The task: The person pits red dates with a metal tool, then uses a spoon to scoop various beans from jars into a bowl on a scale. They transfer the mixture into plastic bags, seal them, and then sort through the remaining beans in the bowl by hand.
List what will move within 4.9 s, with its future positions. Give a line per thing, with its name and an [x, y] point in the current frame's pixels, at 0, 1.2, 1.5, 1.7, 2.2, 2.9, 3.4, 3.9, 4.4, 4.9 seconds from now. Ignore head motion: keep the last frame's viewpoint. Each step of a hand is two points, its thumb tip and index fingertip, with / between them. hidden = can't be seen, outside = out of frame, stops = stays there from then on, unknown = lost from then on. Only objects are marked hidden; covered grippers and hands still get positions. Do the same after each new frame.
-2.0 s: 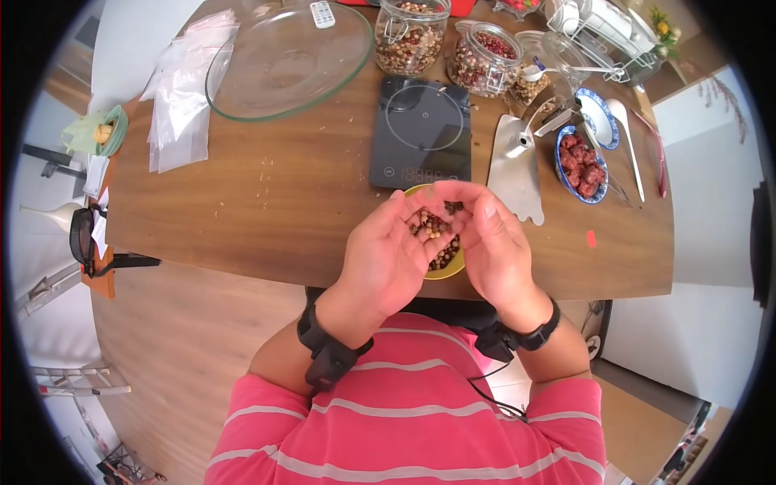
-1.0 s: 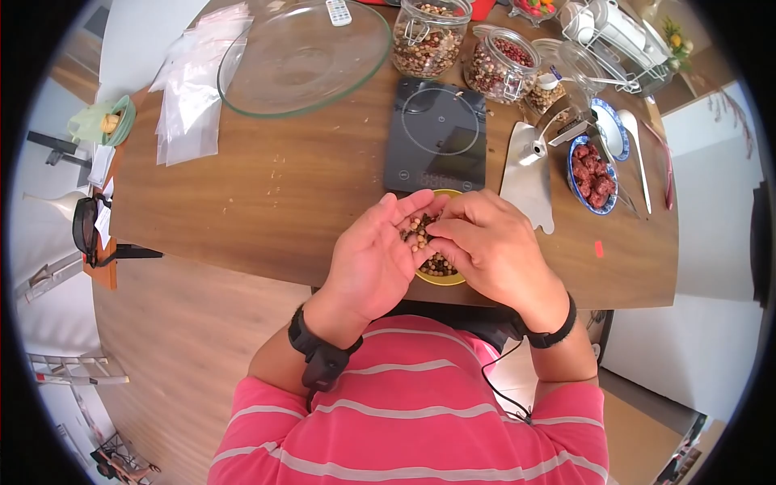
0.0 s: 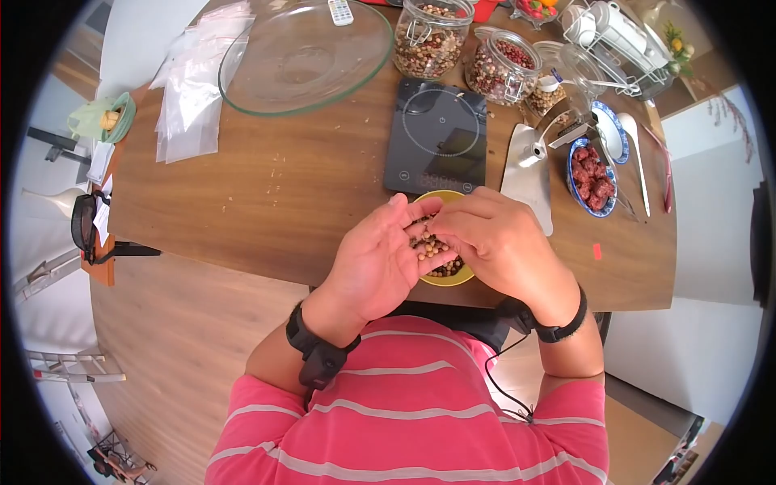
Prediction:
handful of mixed beans: [428, 244] [435, 257] [426, 260] [425, 256] [424, 244] [432, 254] [419, 251] [418, 252] [418, 254] [420, 258]
left hand: [395, 193]/[441, 201] [411, 208]/[453, 210] [408, 207]/[456, 214] [407, 207]/[457, 215] [391, 200]/[439, 211] [410, 203]/[454, 213] [394, 202]/[440, 211] [401, 199]/[443, 211] [399, 203]/[442, 211] [403, 206]/[443, 213]
right hand: [453, 241]/[440, 230] [475, 227]/[471, 215] [442, 253]/[437, 239] [428, 257]/[425, 242] [472, 231]/[475, 218] [455, 251]/[454, 239] [459, 234]/[447, 220] [449, 249]/[445, 236] [463, 243]/[458, 234] [444, 265]/[438, 254]

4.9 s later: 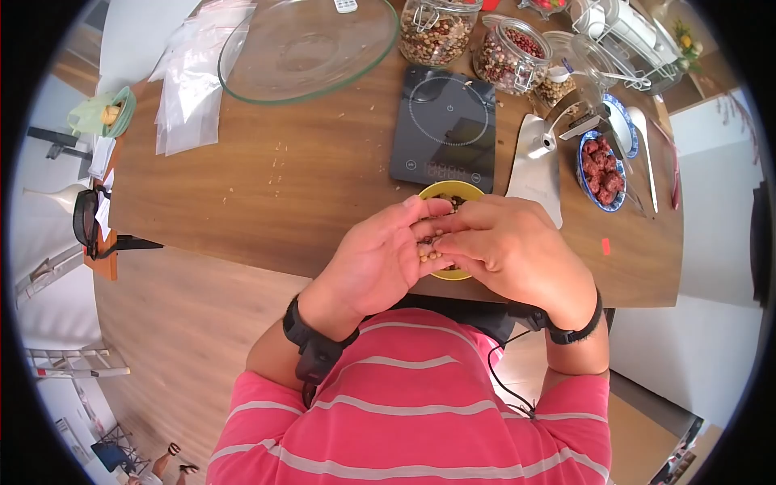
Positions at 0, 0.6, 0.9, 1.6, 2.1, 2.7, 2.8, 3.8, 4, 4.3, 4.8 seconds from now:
handful of mixed beans: [428, 252] [431, 244] [429, 250] [434, 241] [433, 240] [413, 257] hidden hidden hidden [380, 242] [405, 249]
handful of mixed beans: hidden hidden hidden hidden hidden hidden hidden [439, 241] [447, 229] [455, 219] [472, 217]
left hand: [410, 197]/[452, 205] [410, 190]/[453, 203] [412, 186]/[461, 204] [410, 187]/[460, 203] [403, 189]/[452, 201] [385, 208]/[435, 222] [366, 223]/[394, 239] [405, 236]/[403, 244] [394, 232]/[395, 239] [372, 215]/[389, 221] [383, 212]/[423, 208]
right hand: [452, 259]/[446, 248] [467, 236]/[452, 225] [452, 246]/[442, 230] [459, 238]/[456, 223] [467, 233]/[464, 220] [466, 243]/[470, 227] [472, 236]/[473, 222] [424, 212]/[421, 227] [436, 197]/[424, 218] [470, 186]/[440, 198] [499, 184]/[460, 197]

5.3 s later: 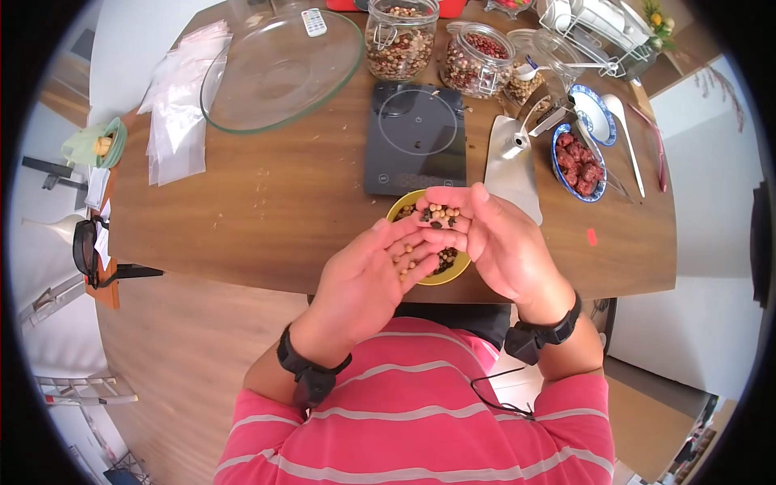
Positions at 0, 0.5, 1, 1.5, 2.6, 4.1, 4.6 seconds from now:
handful of mixed beans: [406, 259] [418, 242] [371, 247] [385, 262] [385, 259] [419, 251] [408, 263]
left hand: [375, 219]/[421, 218] [387, 202]/[433, 200] [328, 207]/[387, 203] [355, 207]/[419, 220] [363, 207]/[417, 211] [381, 206]/[432, 215] [375, 218]/[419, 214]
right hand: [481, 183]/[427, 198] [493, 190]/[426, 190] [441, 225]/[426, 212] [394, 256]/[385, 235] [396, 235]/[399, 231] [459, 249]/[461, 240] [457, 212]/[453, 205]

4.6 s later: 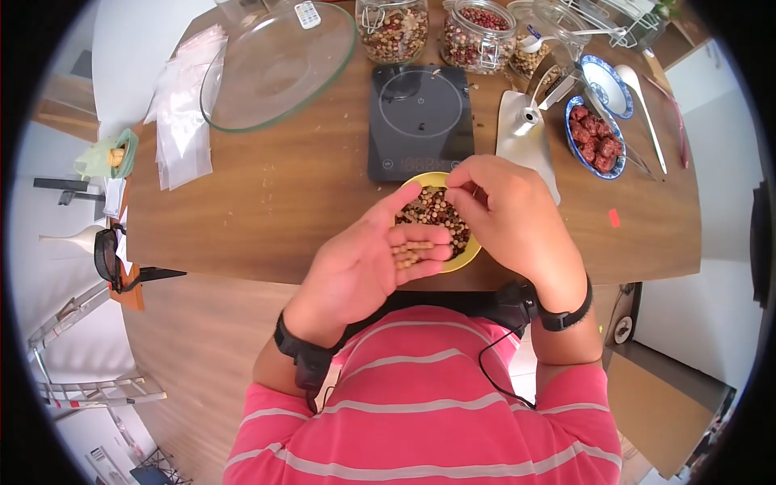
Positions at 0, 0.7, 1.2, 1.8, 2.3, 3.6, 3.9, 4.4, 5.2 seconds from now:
handful of mixed beans: [410, 252] [363, 243] [356, 242] [353, 235] [356, 238] [411, 236] [403, 234] [406, 239] [369, 223]
handful of mixed beans: hidden hidden [414, 234] [438, 211] [438, 216] hidden hidden hidden hidden
left hand: [370, 207]/[421, 199] [345, 221]/[364, 216] [339, 220]/[359, 216] [322, 208]/[358, 204] [327, 211]/[365, 203] [391, 201]/[435, 198] [377, 204]/[425, 203] [374, 203]/[426, 202] [365, 163]/[378, 200]
right hand: [460, 195]/[456, 187] [430, 213]/[415, 202] [400, 202]/[397, 211] [450, 188]/[426, 194] [446, 209]/[430, 203] [445, 201]/[426, 193] [476, 182]/[465, 171] [439, 227]/[423, 210] [501, 216]/[504, 208]

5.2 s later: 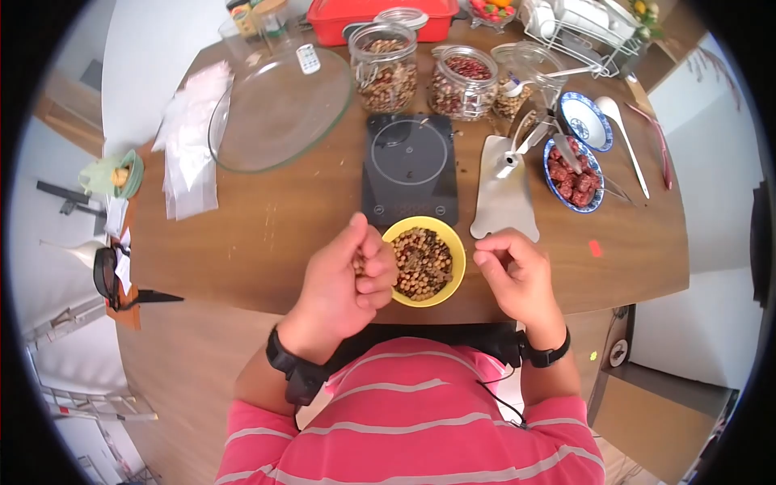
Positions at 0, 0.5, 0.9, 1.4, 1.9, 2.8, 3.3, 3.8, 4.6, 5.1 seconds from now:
handful of mixed beans: hidden hidden hidden hidden hidden hidden [398, 276] [413, 256] [413, 255] [432, 263]
left hand: [358, 212]/[368, 245] [567, 27]/[548, 38] [577, 48]/[547, 58] [556, 58]/[552, 63] [464, 83]/[471, 82] [407, 311]/[374, 234] [401, 315]/[374, 241] [403, 316]/[374, 237] [386, 266]/[388, 257] [421, 260]/[421, 253]
right hand: [478, 255]/[480, 249] [524, 275]/[527, 268] [530, 280]/[532, 274] [529, 280]/[531, 274] [520, 276]/[523, 271] [423, 273]/[402, 258] [390, 255]/[385, 258] [426, 224]/[403, 238] [452, 220]/[408, 234] [461, 224]/[414, 235]

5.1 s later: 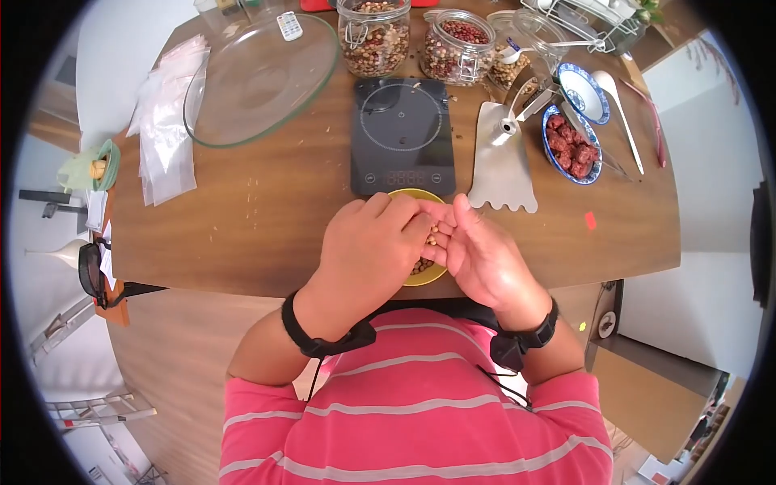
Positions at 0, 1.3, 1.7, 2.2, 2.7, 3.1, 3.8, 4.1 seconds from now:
left hand: [420, 232]/[421, 224] [404, 235]/[411, 226] [425, 249]/[429, 237] [430, 246]/[431, 233] [434, 243]/[430, 235] [403, 239]/[402, 231] [371, 246]/[362, 207] [370, 248]/[364, 213]
right hand: [465, 192]/[412, 205] [466, 194]/[417, 207] [458, 207]/[408, 214] [453, 204]/[405, 214] [458, 201]/[410, 209] [434, 243]/[410, 220] [436, 226]/[413, 214] [436, 233]/[414, 218]

